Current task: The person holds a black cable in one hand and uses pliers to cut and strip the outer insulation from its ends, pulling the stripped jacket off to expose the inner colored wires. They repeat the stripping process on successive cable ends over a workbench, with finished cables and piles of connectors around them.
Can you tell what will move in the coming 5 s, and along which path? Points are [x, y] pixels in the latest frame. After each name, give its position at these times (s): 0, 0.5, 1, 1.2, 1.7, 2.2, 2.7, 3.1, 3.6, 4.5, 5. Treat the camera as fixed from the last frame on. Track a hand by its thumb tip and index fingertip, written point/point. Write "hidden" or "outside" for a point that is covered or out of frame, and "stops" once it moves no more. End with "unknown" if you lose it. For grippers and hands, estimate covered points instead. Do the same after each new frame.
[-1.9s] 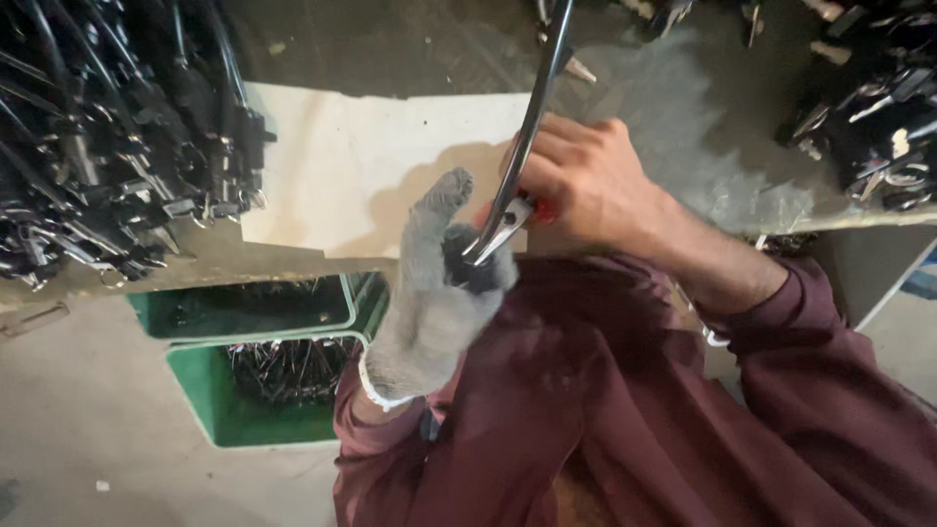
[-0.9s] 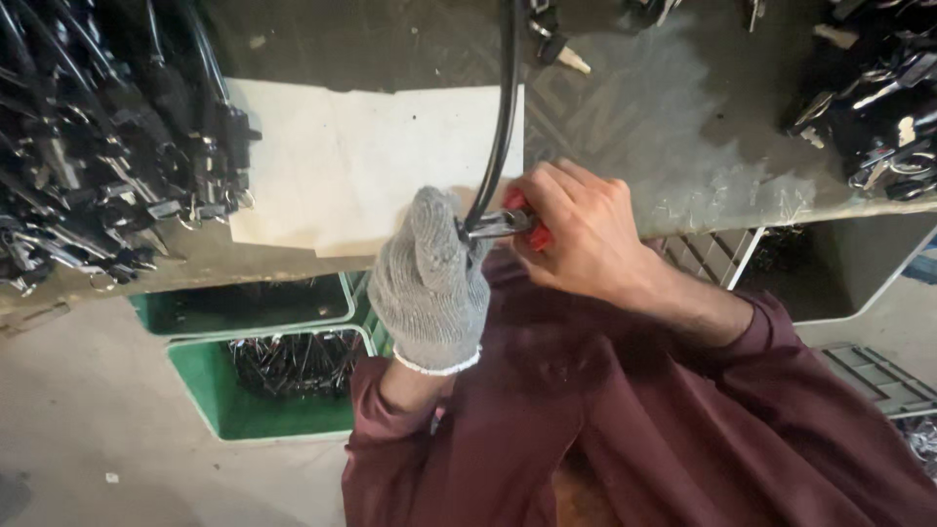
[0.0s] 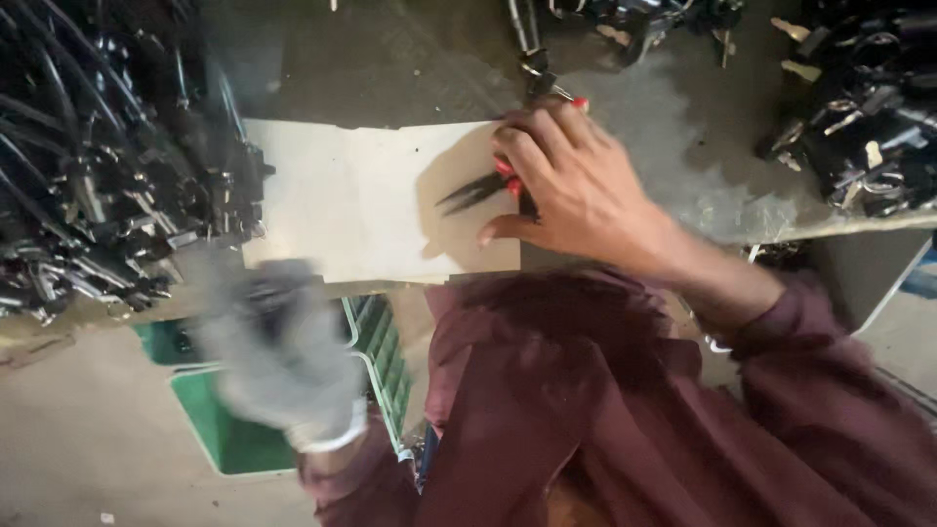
red and yellow needle-nose pliers: [505, 176] [529, 144] stops
black cable with key switch: hidden hidden [494, 78] [540, 95] [504, 274] [514, 258] [624, 265] [359, 210] [339, 295] [328, 302] [330, 184]
left hand: [310, 267]/[208, 231] [442, 231]/[393, 172] [523, 212]/[492, 161] [498, 230]/[488, 205] [459, 275]/[483, 231] [495, 285]/[493, 263] [564, 283]/[565, 262] [440, 218]/[418, 180] [491, 251]/[461, 227] [486, 244]/[479, 226] [487, 229]/[472, 198]

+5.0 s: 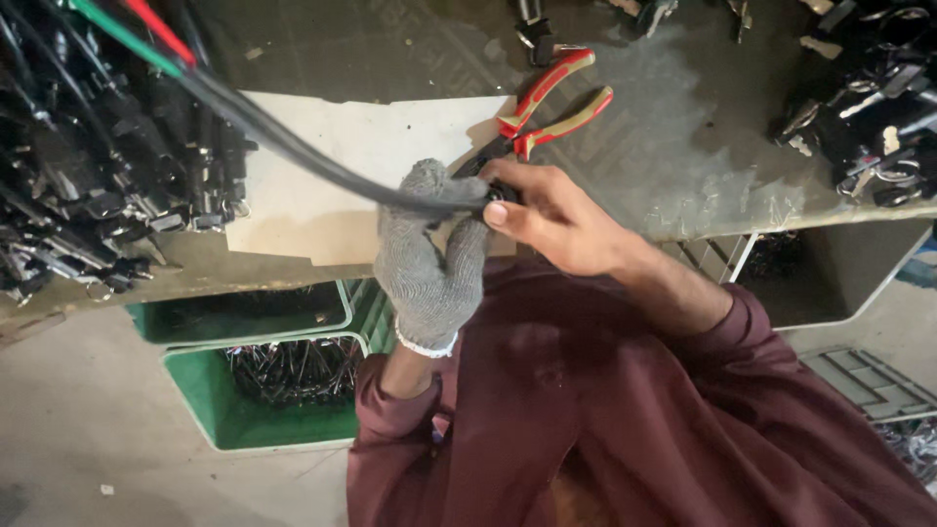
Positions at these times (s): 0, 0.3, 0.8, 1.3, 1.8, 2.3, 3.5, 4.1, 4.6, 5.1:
red and yellow needle-nose pliers: [533, 123] [533, 123] [533, 123] [514, 141] [519, 217] [510, 207] [507, 235] [516, 225] [536, 128] [536, 128]
black cable with key switch: [315, 161] [360, 125] [421, 123] [358, 129] [541, 144] [538, 141] [529, 130] [628, 180] hidden hidden
left hand: [482, 211]/[466, 178] [502, 244]/[494, 190] [491, 256]/[499, 246] [411, 229]/[430, 209] [433, 277]/[455, 188] [494, 278]/[442, 182] [450, 229]/[426, 189] [507, 270]/[465, 192] [159, 254]/[8, 255] [506, 198]/[469, 124]
right hand: [496, 215]/[481, 204] [497, 231]/[489, 232] [495, 264]/[470, 238] [503, 202]/[513, 105] [516, 224]/[513, 187] [506, 212]/[512, 171] [505, 253]/[505, 208] [501, 213]/[514, 190] unknown

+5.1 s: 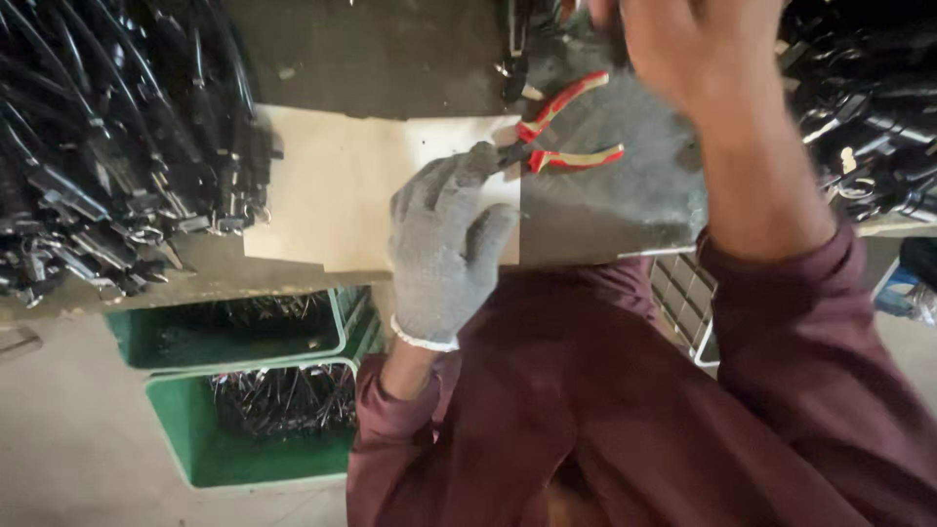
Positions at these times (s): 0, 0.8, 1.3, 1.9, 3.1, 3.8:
black cable with key switch: [618, 37] [448, 357] [366, 253] [574, 218] [355, 194] [348, 301]
left hand: [512, 209]/[482, 141] [474, 238]/[494, 216] [429, 275]/[456, 272] [527, 265]/[544, 258] [500, 241]/[485, 213] [513, 297]/[513, 275]
right hand: outside [490, 340]/[515, 361] [499, 295]/[517, 249] [793, 55]/[696, 59] [521, 237]/[506, 215] [514, 298]/[506, 304]

